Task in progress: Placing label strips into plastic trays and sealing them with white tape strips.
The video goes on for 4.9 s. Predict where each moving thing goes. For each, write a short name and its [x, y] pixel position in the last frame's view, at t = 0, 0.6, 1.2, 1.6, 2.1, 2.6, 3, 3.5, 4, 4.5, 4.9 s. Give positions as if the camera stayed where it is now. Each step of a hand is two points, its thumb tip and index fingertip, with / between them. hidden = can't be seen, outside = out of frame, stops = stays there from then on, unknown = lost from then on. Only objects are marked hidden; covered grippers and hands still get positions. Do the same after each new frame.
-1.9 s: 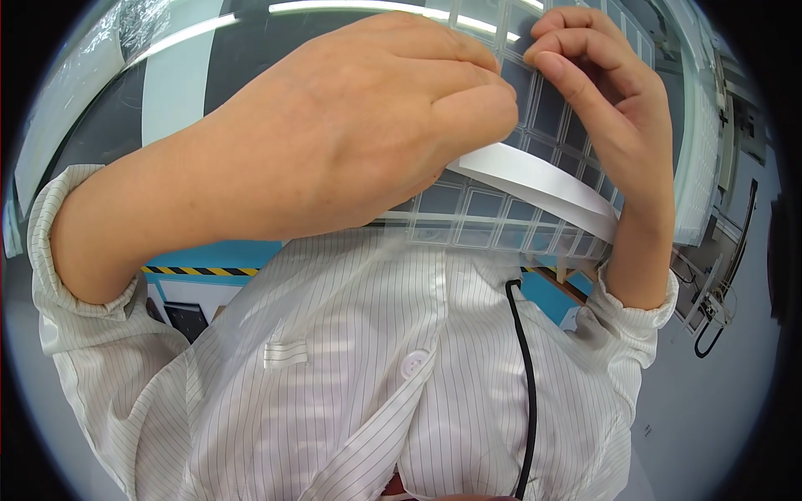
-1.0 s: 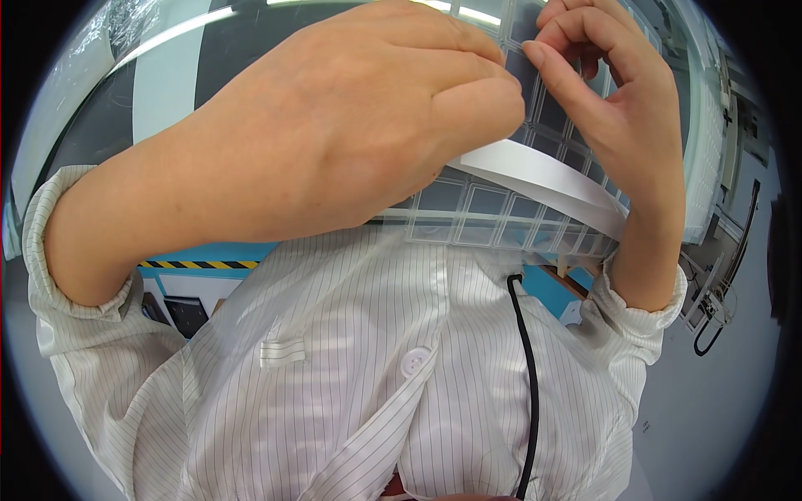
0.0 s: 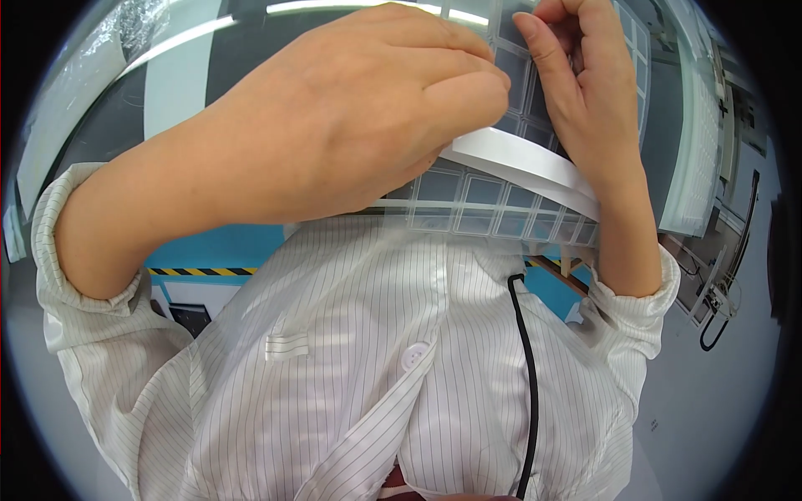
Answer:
long white folded paper strip: [520, 160] [565, 39] outside outside outside outside outside outside outside outside outside
left hand: [431, 131]/[458, 104] outside outside outside unknown
right hand: [526, 38]/[546, 32] [579, 42]/[554, 33] unknown

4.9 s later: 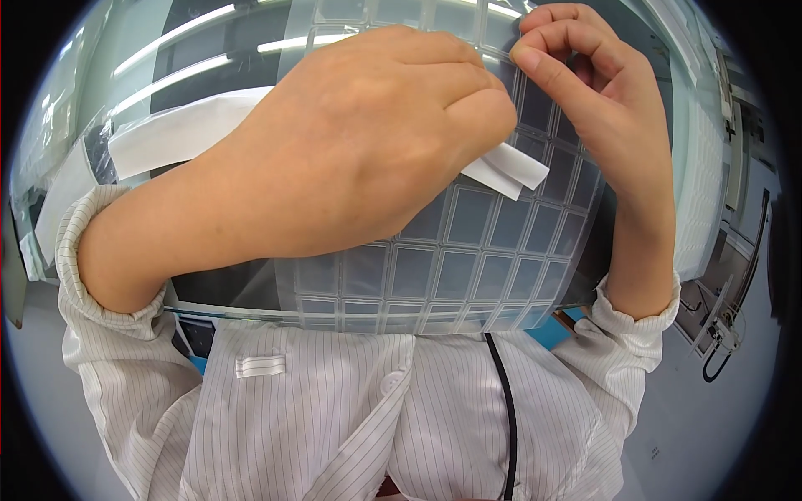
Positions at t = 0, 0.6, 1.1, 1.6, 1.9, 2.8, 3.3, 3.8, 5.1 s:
long white folded paper strip: [232, 115] [219, 116] [223, 113] [226, 111] [219, 114] [229, 96] [278, 102] [292, 103] [258, 109]
left hand: [444, 135]/[464, 122] [456, 148]/[473, 109] unknown
right hand: [516, 56]/[522, 61] [519, 55]/[527, 57] [521, 54]/[533, 61] [533, 55]/[540, 63] [523, 53]/[530, 55] [604, 101]/[599, 100] [573, 83]/[580, 88] [619, 116]/[617, 112] [574, 72]/[574, 64]

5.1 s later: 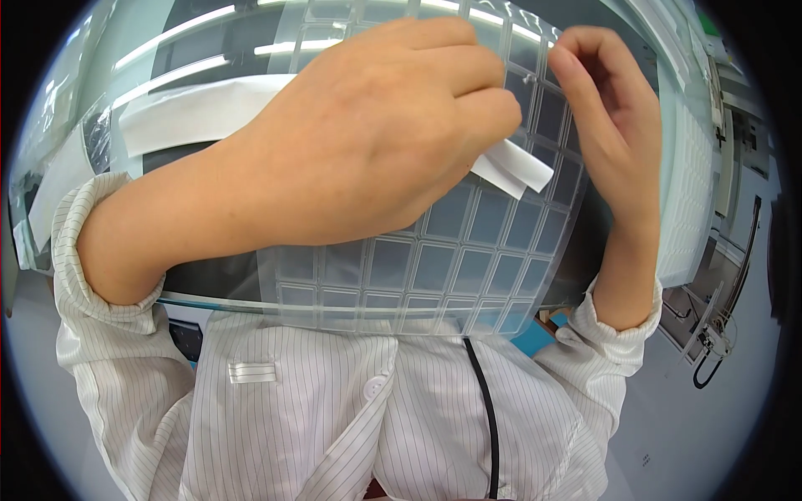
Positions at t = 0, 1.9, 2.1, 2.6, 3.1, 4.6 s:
long white folded paper strip: [238, 104] [241, 137] [241, 139] [247, 141] [247, 141] [252, 148]
clear plastic grid tray: [429, 169] [429, 169] [429, 169] [429, 169] [429, 169] [421, 190]
left hand: [466, 143]/[456, 132] [441, 183]/[457, 176] [442, 184]/[458, 176] [455, 207]/[456, 192] [457, 198]/[462, 179] [475, 195]/[476, 182]
right hand: [549, 73]/[550, 66] [528, 118]/[536, 119] [526, 125]/[540, 126] [531, 118]/[534, 120] [512, 110]/[527, 98] [577, 129]/[576, 123]

